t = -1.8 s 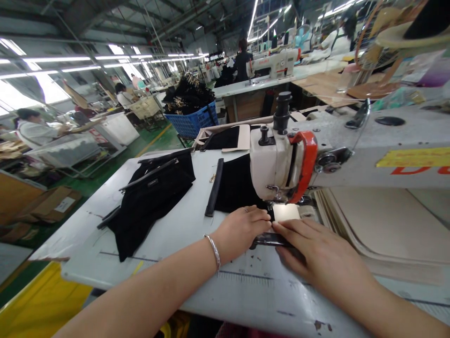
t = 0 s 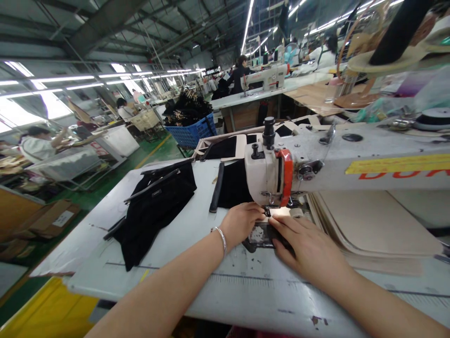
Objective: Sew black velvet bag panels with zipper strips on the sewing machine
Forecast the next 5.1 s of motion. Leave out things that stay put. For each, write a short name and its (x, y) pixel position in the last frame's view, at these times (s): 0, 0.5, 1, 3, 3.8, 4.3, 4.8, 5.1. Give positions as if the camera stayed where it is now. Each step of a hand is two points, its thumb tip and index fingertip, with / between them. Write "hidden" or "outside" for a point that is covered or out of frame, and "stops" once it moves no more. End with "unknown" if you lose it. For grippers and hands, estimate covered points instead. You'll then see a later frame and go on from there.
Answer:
black velvet zipper panel on beige backing: (235, 183) (235, 165) (235, 147) stops
beige backing panel: (373, 222) (370, 222) (368, 222) (279, 292) (278, 269) (280, 268) (284, 287) (288, 292)
black velvet panel with zipper strip: (165, 195) (165, 195) (165, 195) (165, 195) (165, 195) (146, 187) (219, 282) (227, 293)
left hand: (257, 217)/(267, 219) (252, 194)/(253, 193) (251, 187)/(251, 176) (274, 255)/(280, 237) (210, 209)/(216, 202) (114, 187)/(126, 192) (232, 224)/(228, 208) (244, 222)/(244, 221)

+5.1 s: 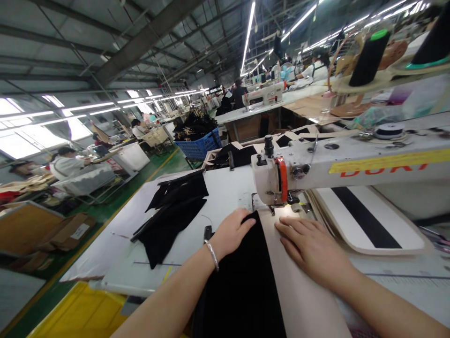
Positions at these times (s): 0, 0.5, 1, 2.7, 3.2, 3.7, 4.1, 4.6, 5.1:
beige backing panel: (297, 282) (312, 288) (310, 286) (305, 271) (297, 247) (296, 240) (292, 228) (287, 215) (284, 212)
black velvet panel with zipper strip: (243, 282) (260, 285) (261, 284) (255, 262) (249, 235) (251, 229) (248, 215) (246, 201) (244, 190)
left hand: (254, 221)/(254, 221) (268, 217)/(269, 218) (274, 230)/(277, 226) (284, 275)/(291, 253) (285, 275)/(289, 259) (280, 287)/(291, 281) (278, 261)/(286, 256) (272, 235)/(279, 233) (269, 220)/(274, 217)

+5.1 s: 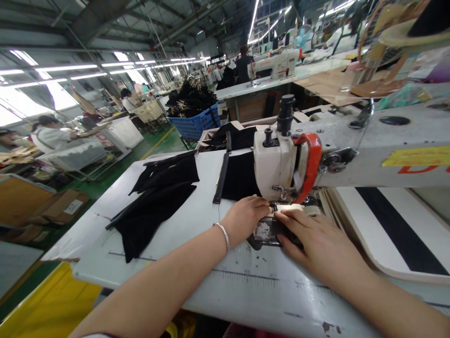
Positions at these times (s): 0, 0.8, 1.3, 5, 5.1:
beige backing panel: (287, 207) (286, 207) (285, 208) (227, 149) (227, 149)
black velvet panel with zipper strip: (240, 177) (238, 175) (237, 176) (210, 144) (210, 144)
beige backing panel: (397, 229) (397, 229) (397, 229) (281, 258) (281, 260)
black velvet panel with zipper strip: hidden hidden (163, 168) (164, 165) (141, 161)
left hand: (268, 215)/(273, 213) (265, 211)/(272, 212) (269, 218)/(274, 209) (160, 169)/(158, 165) (127, 154)/(130, 152)
right hand: (284, 235)/(278, 216) (283, 232)/(278, 216) (287, 234)/(278, 217) (289, 263)/(283, 235) (289, 263)/(283, 235)

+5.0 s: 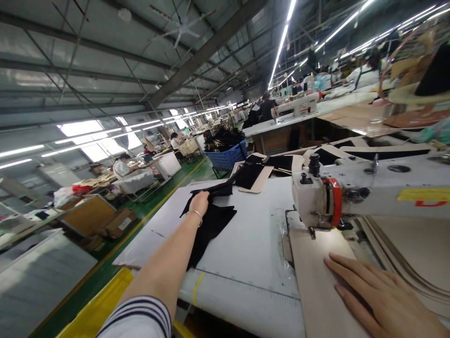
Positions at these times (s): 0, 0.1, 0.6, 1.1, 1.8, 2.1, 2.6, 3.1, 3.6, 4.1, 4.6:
beige backing panel: (329, 286) (329, 288) (331, 299) (329, 294) (348, 325) outside outside outside (376, 333) (357, 293) (360, 296)
black velvet panel with zipper strip: (214, 192) (202, 188) (238, 245) (234, 234) (234, 234) (234, 234) (234, 234) (234, 234) (234, 234) (231, 235) (216, 243)
black velvet panel with zipper strip: hidden hidden hidden (217, 226) (221, 269) (298, 317) (303, 311) (304, 310) (303, 305) (297, 298) (297, 309)
left hand: (211, 194)/(209, 192) (195, 183)/(196, 182) (250, 224)/(252, 213) (217, 203)/(213, 201) (244, 211)/(238, 218) (308, 249)/(310, 245) (310, 240)/(312, 243) (309, 235)/(311, 238) (314, 258)/(318, 249) (271, 238)/(276, 226) (233, 236)/(242, 228)
right hand: (340, 298)/(328, 264) (340, 297)/(328, 264) (336, 285)/(324, 260) (333, 284)/(321, 258) (332, 273)/(318, 252) (334, 271)/(322, 252) (329, 274)/(320, 248) (328, 272)/(318, 246) (329, 271)/(318, 245) (338, 298)/(326, 264) outside/(339, 302)

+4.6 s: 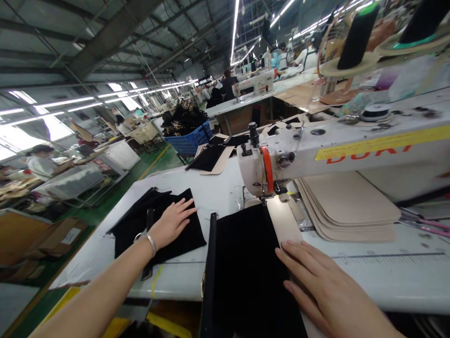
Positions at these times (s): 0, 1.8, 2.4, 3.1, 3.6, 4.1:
beige backing panel: (292, 244) (297, 250) (289, 234) (286, 221) (282, 210) (282, 206)
black velvet panel with zipper strip: (247, 270) (248, 251) (242, 225) (239, 209) (236, 195) (232, 183)
left hand: (192, 221)/(202, 212) (270, 246)/(276, 229) (277, 284)/(284, 276) (272, 251)/(280, 248) (266, 227)/(273, 224) (261, 213)/(267, 212)

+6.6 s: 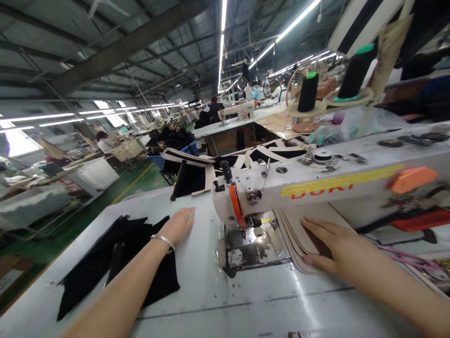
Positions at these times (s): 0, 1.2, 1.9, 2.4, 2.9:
black velvet panel with zipper strip: (144, 268) (144, 268) (144, 268) (153, 280) (213, 328)
beige backing panel: (320, 230) (265, 323) (253, 305) (256, 304) (269, 320)
left hand: (193, 219)/(195, 210) (251, 278)/(258, 258) (235, 258)/(246, 245) (170, 238)/(165, 235) (232, 249)/(233, 250)

